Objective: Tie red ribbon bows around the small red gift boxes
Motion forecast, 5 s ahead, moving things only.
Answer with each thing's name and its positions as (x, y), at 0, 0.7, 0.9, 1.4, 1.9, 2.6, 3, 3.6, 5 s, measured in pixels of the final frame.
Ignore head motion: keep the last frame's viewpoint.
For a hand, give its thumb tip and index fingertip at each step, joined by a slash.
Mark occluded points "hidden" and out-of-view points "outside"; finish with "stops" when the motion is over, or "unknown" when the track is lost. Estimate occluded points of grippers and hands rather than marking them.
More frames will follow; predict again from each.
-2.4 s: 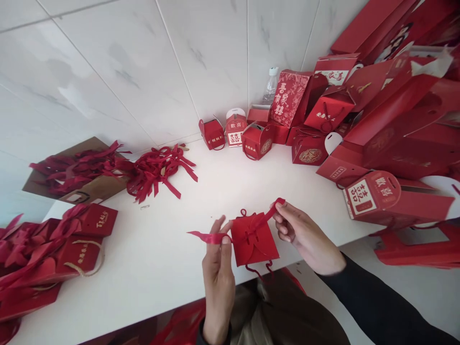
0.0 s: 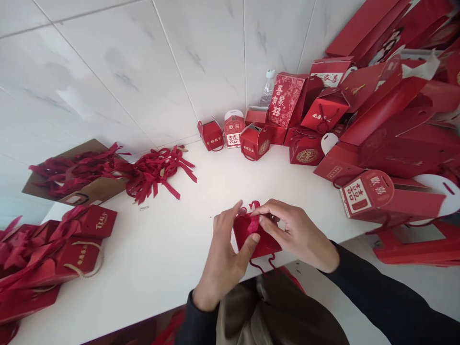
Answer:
red satin ribbon: (253, 223) (253, 213) (253, 216) (254, 216) (259, 215) (255, 217) (253, 218) (260, 227) (261, 232)
left hand: (254, 232)/(247, 208) (252, 216)/(255, 215) (255, 221)/(266, 221) (254, 215)/(264, 230) (258, 222)/(261, 221) (248, 226)/(257, 214) (249, 225)/(253, 220) (241, 240)/(245, 243) (234, 244)/(237, 239)
right hand: (259, 216)/(252, 219) (268, 223)/(259, 227) (261, 218)/(257, 222) (261, 210)/(257, 216) (261, 228)/(260, 233) (261, 215)/(247, 212) (258, 219)/(258, 224) (281, 212)/(280, 217) (272, 214)/(271, 219)

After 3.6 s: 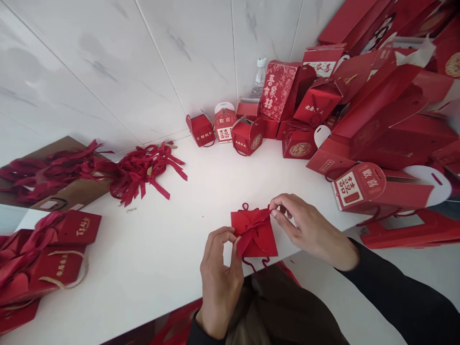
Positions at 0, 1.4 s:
right hand: (275, 210)/(274, 215) (265, 212)/(265, 218)

